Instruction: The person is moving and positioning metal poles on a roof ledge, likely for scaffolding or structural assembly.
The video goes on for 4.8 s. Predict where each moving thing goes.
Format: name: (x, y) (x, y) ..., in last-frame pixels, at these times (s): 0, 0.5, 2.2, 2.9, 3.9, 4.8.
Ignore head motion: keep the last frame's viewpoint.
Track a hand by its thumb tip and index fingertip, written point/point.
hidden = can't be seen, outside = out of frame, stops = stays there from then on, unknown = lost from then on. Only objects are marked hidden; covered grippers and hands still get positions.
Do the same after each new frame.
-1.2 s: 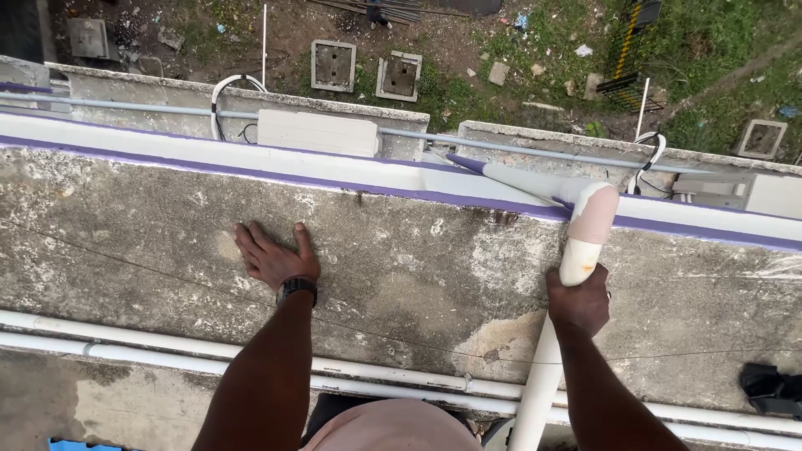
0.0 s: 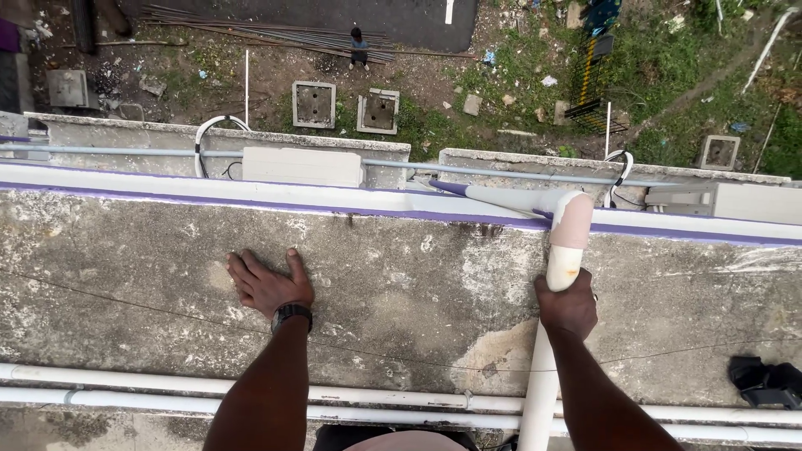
black strap bundle: (766, 382) (766, 382) hidden (583, 147) (551, 158) (485, 214)
left hand: (290, 247)/(242, 250) (286, 248)/(234, 251) (320, 196)/(277, 218) stops

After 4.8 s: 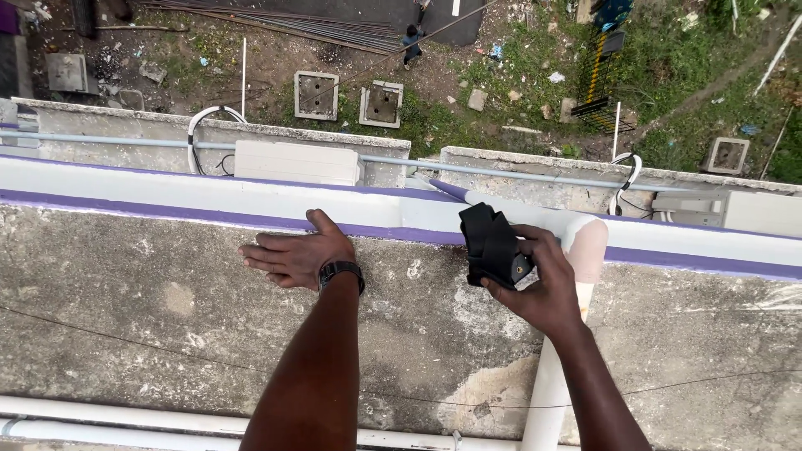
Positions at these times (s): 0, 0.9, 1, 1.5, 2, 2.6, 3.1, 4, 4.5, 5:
right hand: (486, 284)/(510, 253) (419, 441)/(417, 419) (415, 442)/(418, 427) outside/(406, 436) unknown

